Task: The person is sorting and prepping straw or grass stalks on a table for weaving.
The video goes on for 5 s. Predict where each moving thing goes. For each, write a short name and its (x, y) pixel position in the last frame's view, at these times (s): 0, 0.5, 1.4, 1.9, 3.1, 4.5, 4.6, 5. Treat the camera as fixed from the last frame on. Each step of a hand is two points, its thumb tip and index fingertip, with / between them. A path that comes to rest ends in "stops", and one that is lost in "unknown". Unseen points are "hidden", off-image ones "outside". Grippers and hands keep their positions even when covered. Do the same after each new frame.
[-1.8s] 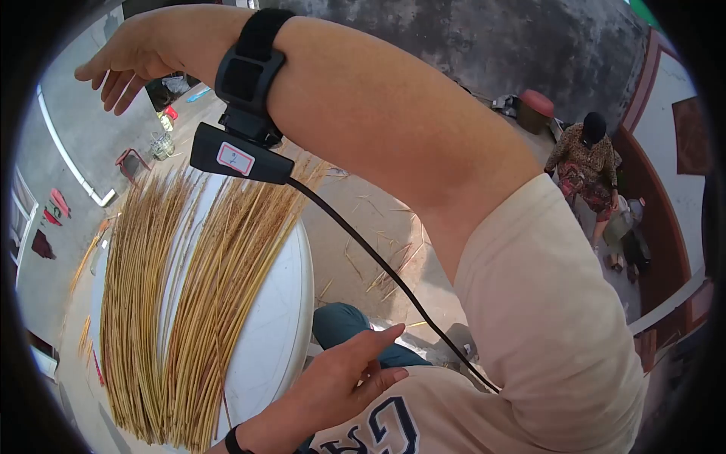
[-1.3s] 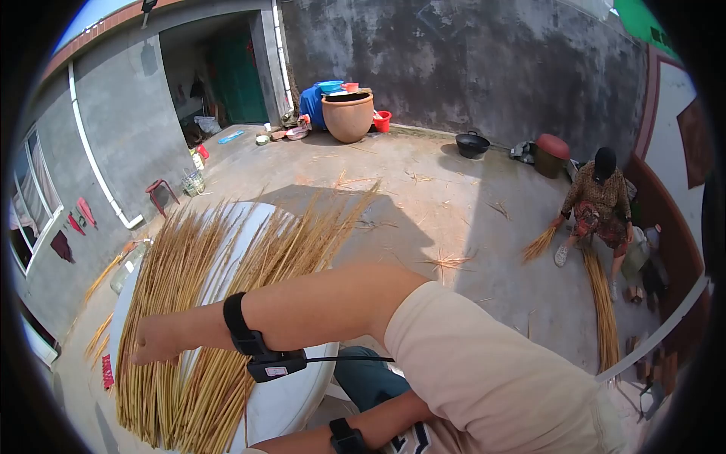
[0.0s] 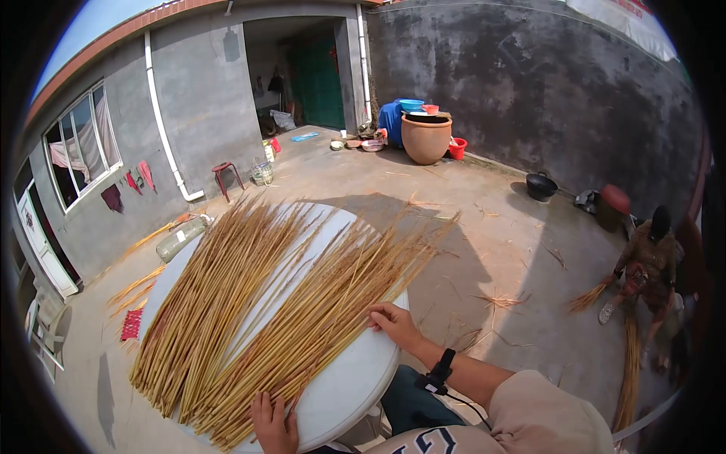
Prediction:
long yellow straw stalk: hidden hidden hidden hidden (313, 358) (363, 332) (359, 331) (351, 336)
left hand: (288, 414)/(280, 399) (291, 414)/(285, 400) (271, 394)/(269, 383) (281, 410)/(271, 401) (276, 414)/(269, 409) (314, 435)/(315, 434) stops
right hand: (373, 314)/(367, 310) (372, 315)/(369, 312) (368, 323)/(367, 311) (366, 324)/(365, 314) (313, 355)/(311, 353) (341, 382)/(335, 385) (341, 380)/(335, 383) (346, 373)/(347, 379)

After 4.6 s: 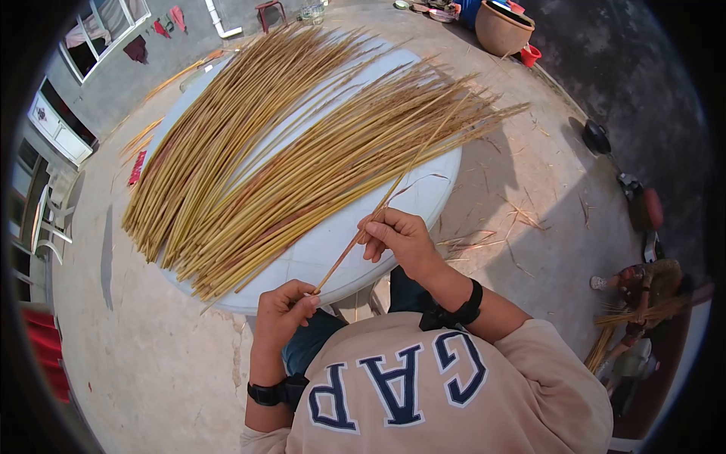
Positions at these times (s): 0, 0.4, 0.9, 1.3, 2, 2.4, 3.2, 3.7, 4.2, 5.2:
long yellow straw stalk: (407, 171) (396, 174) (355, 176) (400, 169) (449, 162) (448, 164) (424, 173) (429, 173) (440, 173) (388, 185)
left hand: (313, 297)/(315, 295) (310, 292)/(310, 294) (299, 282)/(302, 288) (305, 284)/(310, 292) (304, 295)/(302, 297) (298, 297)/(297, 301) (308, 296)/(309, 300) (309, 294)/(308, 296) (304, 289)/(302, 294) (304, 275)/(304, 285)
right hand: (369, 228)/(359, 231) (377, 221)/(374, 230) (369, 268)/(367, 268) (444, 177)/(423, 175) (443, 174)/(429, 177) (443, 178)/(435, 190) (416, 199)/(410, 198) (404, 204)/(400, 208) (407, 206)/(402, 207) (397, 235)/(395, 232)

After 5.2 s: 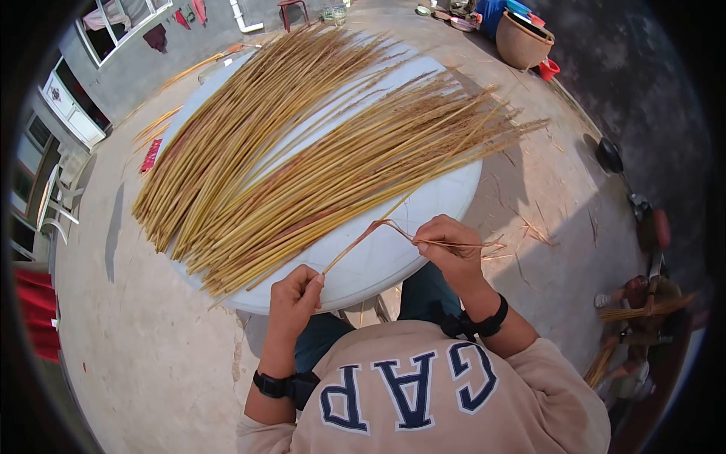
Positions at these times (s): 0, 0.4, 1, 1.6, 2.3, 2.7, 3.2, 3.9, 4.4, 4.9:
long yellow straw stalk: (411, 193) (402, 190) (356, 158) (197, 151) (331, 107) (315, 123) (294, 123) (316, 124) (306, 127) (312, 132)
reddish husk strip: (397, 228) (374, 282) (386, 231) (577, 122) hidden hidden hidden hidden hidden hidden
left hand: (320, 279)/(319, 289) (317, 278)/(318, 288) (302, 270)/(310, 284) (216, 242)/(235, 250) (317, 243)/(325, 251) (310, 243)/(318, 248) (295, 233)/(303, 238) (319, 234)/(320, 236) (313, 229)/(320, 232) (308, 226)/(321, 232)
right hand: (418, 244)/(416, 242) (391, 308)/(388, 305) (450, 224)/(445, 222) (576, 155)/(564, 149) (329, 176)/(323, 183) (331, 186)/(326, 198) (521, 104)/(503, 98) (321, 213)/(319, 217) (324, 213)/(324, 218) (431, 138)/(421, 144)

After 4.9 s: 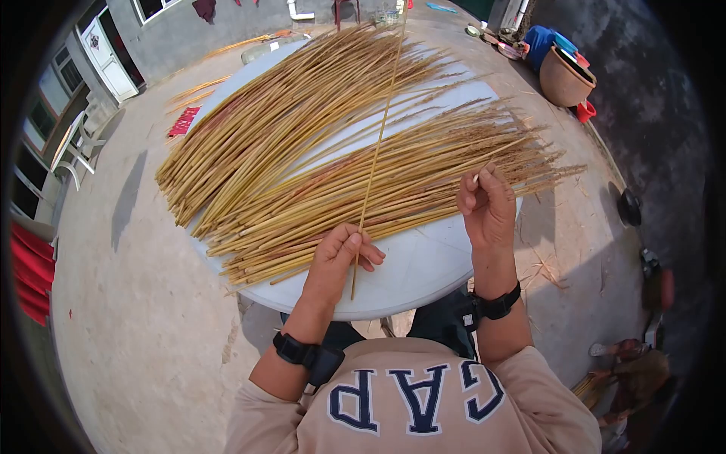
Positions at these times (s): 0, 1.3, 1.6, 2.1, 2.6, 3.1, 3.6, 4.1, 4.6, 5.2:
long yellow straw stalk: (380, 138) (390, 144) (399, 146) (409, 155) (413, 153) (414, 157) (420, 166) (430, 165) (434, 161) (422, 159)
left hand: (358, 234)/(369, 242) (366, 244)/(369, 247) (369, 245)/(369, 248) (371, 249)/(372, 253) stops
right hand: (499, 173)/(489, 177) (371, 228)/(376, 232) (376, 232)/(377, 233) (380, 238)/(379, 239) (380, 237)/(378, 237) (379, 239)/(380, 243) (381, 241)/(378, 241) (382, 243)/(375, 240) (385, 240)/(383, 239) (386, 240)/(385, 241)

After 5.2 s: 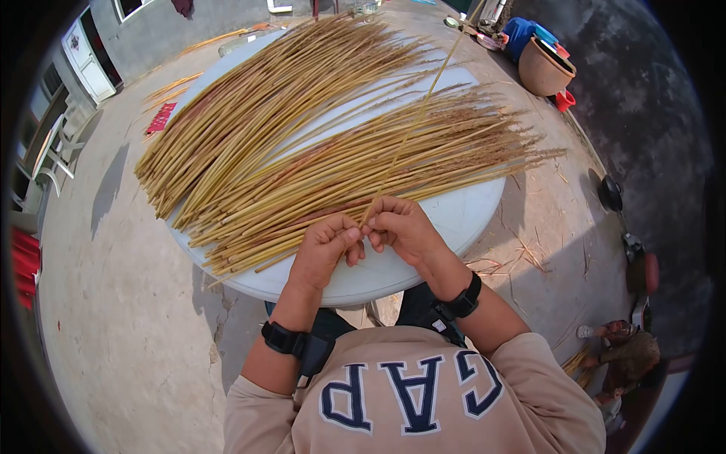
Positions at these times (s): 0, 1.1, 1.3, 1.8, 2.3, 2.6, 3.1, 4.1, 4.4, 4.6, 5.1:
long yellow straw stalk: (407, 136) (409, 133) (414, 119) (402, 126) (440, 145) (430, 143) (466, 147) (468, 156) (451, 151) (459, 149) (518, 256)
left hand: (356, 230)/(363, 234) (356, 229)/(362, 238) (354, 227)/(362, 237) (359, 231)/(359, 233) (367, 240)/(362, 238) (367, 241)/(361, 237) (381, 232)/(377, 225) (373, 228)/(383, 218) (376, 224)/(385, 220) (379, 224)/(385, 219) (365, 219)/(366, 216)
right hand: (373, 219)/(372, 220) (369, 224)/(370, 227) (388, 205)/(385, 205) (536, 158)/(526, 153) (410, 191)/(400, 197) (419, 183)/(411, 189) (407, 202)/(399, 204) (399, 202)/(392, 213) (400, 202)/(394, 216) (399, 203)/(394, 213) (393, 218)/(384, 208)

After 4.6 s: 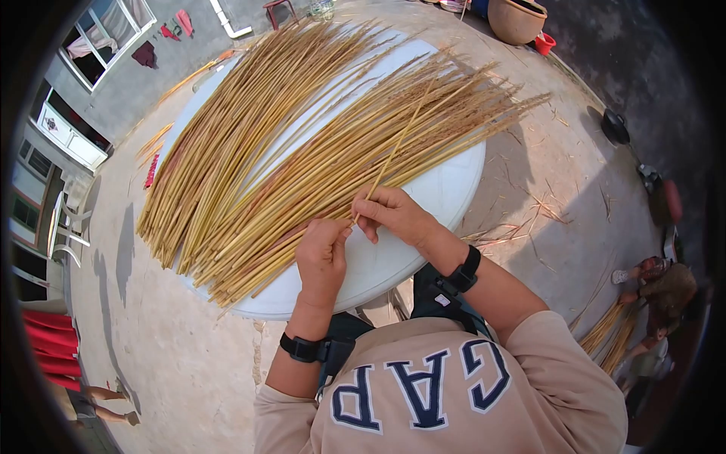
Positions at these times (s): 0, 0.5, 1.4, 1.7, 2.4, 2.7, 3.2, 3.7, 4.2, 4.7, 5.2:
long yellow straw stalk: (406, 132) (499, 231) (416, 97) (435, 77) (364, 80) (238, 113) (239, 140) (249, 154) (248, 160) (270, 117) (258, 158)
left hand: (343, 230)/(346, 225) (331, 227)/(331, 225) (308, 233)/(311, 221) (502, 216)/(496, 159) (355, 203)/(354, 187) (327, 194)/(323, 190) (303, 188)/(297, 188) (304, 187)/(298, 190) (304, 187)/(297, 194) (276, 200)/(268, 201) (231, 263)/(231, 259)
right hand: (357, 205)/(356, 216) (352, 222)/(341, 214) (361, 194)/(361, 208) (360, 193)/(355, 204) (347, 237)/(350, 237) (348, 239)/(348, 240) (351, 239)/(345, 238) (352, 235)/(350, 238) (355, 235)/(350, 239) (354, 227)/(351, 231) (351, 222)/(350, 227)

